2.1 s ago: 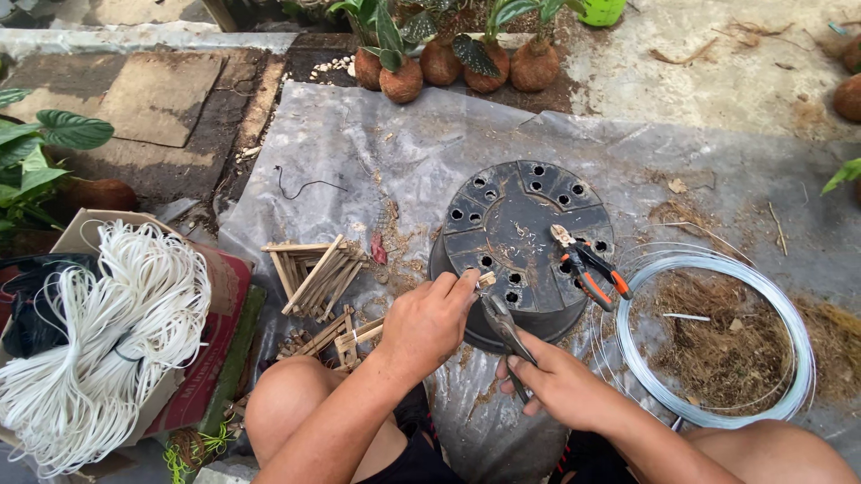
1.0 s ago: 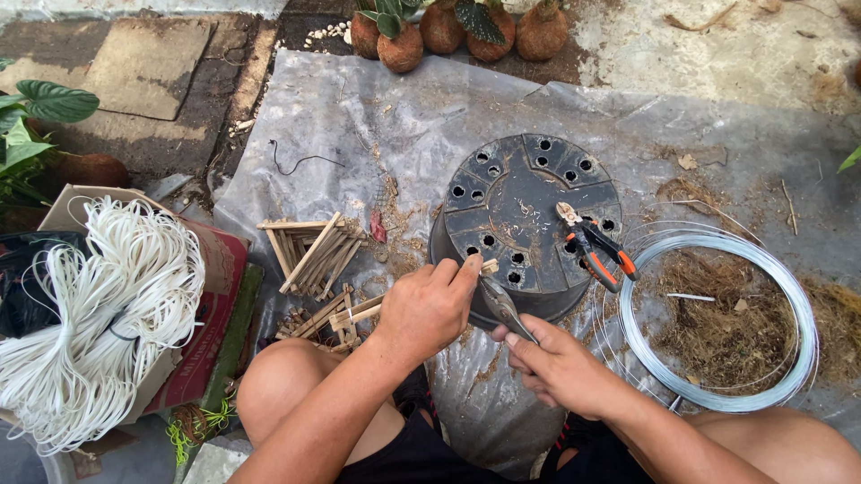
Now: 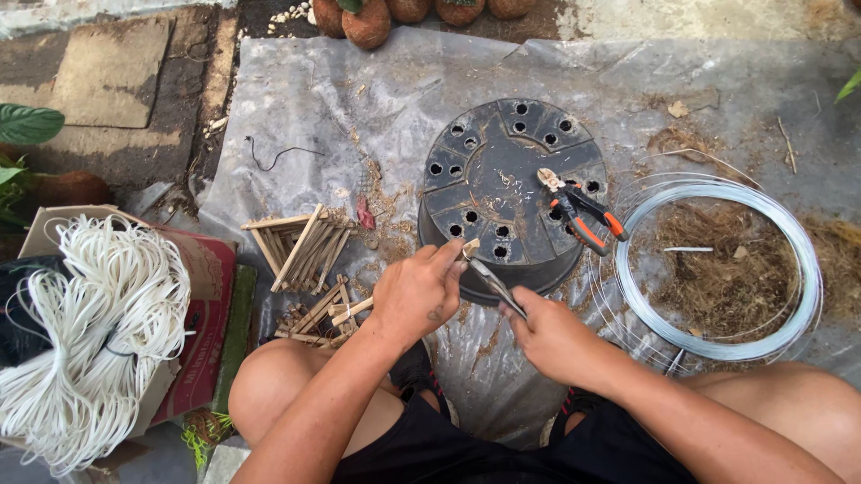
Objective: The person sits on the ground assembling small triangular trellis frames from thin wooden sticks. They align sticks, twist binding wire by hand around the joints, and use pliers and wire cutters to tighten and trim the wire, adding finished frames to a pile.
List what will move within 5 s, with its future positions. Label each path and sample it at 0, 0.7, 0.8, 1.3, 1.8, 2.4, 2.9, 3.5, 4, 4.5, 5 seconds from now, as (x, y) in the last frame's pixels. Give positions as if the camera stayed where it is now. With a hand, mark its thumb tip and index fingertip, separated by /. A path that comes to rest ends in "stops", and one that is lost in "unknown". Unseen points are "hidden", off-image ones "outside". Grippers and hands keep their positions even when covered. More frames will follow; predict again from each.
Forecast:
gray metal slip-joint pliers: (496, 288) (511, 276) (514, 274) (503, 305) (511, 303) (511, 292) (508, 283) (511, 307) (507, 296) (509, 286) (506, 315)
triangular wooden stick frame: (358, 308) (362, 300) (363, 299) (368, 292) (372, 290) (359, 292) (363, 299) (372, 297) (368, 301) (364, 313) (367, 303)
left hand: (458, 266)/(461, 242) (464, 253)/(463, 224) (465, 247)/(462, 220) (464, 252)/(468, 221) (467, 257)/(475, 226) (464, 260)/(470, 230) (466, 265)/(467, 238) (468, 260)/(472, 231) (469, 260)/(474, 232) (464, 277)/(464, 247) (464, 259)/(461, 231)
right hand: (506, 316)/(507, 315) (553, 292)/(538, 244) (533, 309)/(523, 271) (520, 323)/(474, 303) (524, 321)/(478, 305) (511, 316)/(509, 324) (526, 317)/(515, 289) (521, 319)/(476, 308) (511, 316)/(489, 324) (544, 317)/(534, 283) (513, 333)/(485, 319)

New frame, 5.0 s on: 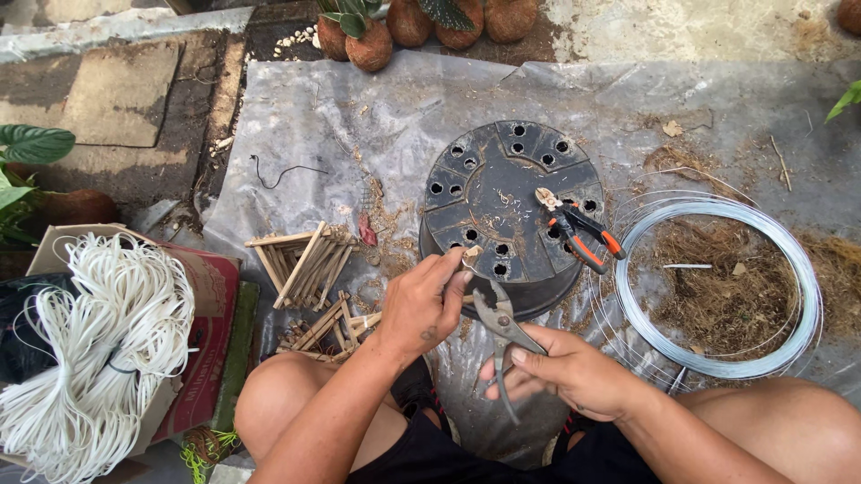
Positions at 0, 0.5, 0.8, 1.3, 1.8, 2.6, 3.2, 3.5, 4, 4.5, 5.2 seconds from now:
gray metal slip-joint pliers: (506, 332) (509, 331) (512, 325) (506, 303) (511, 332) (513, 320) (511, 326) (513, 327) (514, 337) (514, 338) (509, 325)
triangular wooden stick frame: (369, 320) (377, 315) (376, 316) (361, 326) (373, 316) (367, 324) (370, 330) (370, 327) (363, 314) (363, 303) (358, 311)
left hand: (465, 277)/(462, 250) (470, 284)/(474, 252) (471, 283)/(474, 251) (467, 294)/(469, 263) (472, 283)/(476, 253) (467, 292)/(476, 260) (469, 286)/(471, 256) (472, 290)/(477, 261) (469, 300)/(479, 273) stops
right hand: (513, 350)/(485, 337) (523, 345)/(477, 331) (525, 342)/(484, 332) (552, 342)/(525, 286) (531, 356)/(484, 335) (524, 344)/(504, 323) (532, 342)/(492, 327) (533, 341)/(490, 326) (536, 353)/(502, 342) (540, 356)/(508, 351) (526, 351)/(506, 328)

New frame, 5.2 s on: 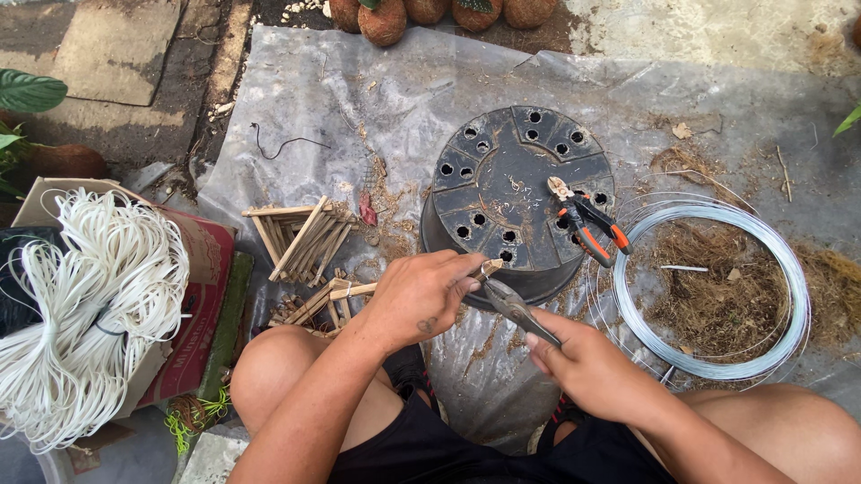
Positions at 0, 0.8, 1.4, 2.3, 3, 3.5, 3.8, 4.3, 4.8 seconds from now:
gray metal slip-joint pliers: (518, 312) (517, 309) (511, 294) (520, 222) stops
orange and black wire cutters: (585, 216) (585, 216) (585, 216) (574, 200) (543, 265) (508, 271) stops
triangular wooden stick frame: (362, 289) (436, 326) (425, 333) (445, 296) (435, 287) (447, 273) (448, 274) (448, 276) (445, 282)
left hand: (469, 283)/(482, 257) (470, 274)/(470, 260) (467, 275)/(472, 252) (447, 237)/(452, 246) (473, 231)/(480, 218) (477, 236)/(487, 218) (482, 241)/(490, 224) (482, 243)/(490, 226) (485, 244)/(496, 236)
right hand: (527, 340)/(508, 316) (527, 328)/(497, 322) (521, 326)/(504, 281) (549, 219)/(574, 184) (537, 291)/(523, 247) (506, 313)/(493, 278) (507, 314)/(493, 272) (507, 311)/(496, 269) (513, 318)/(499, 297)

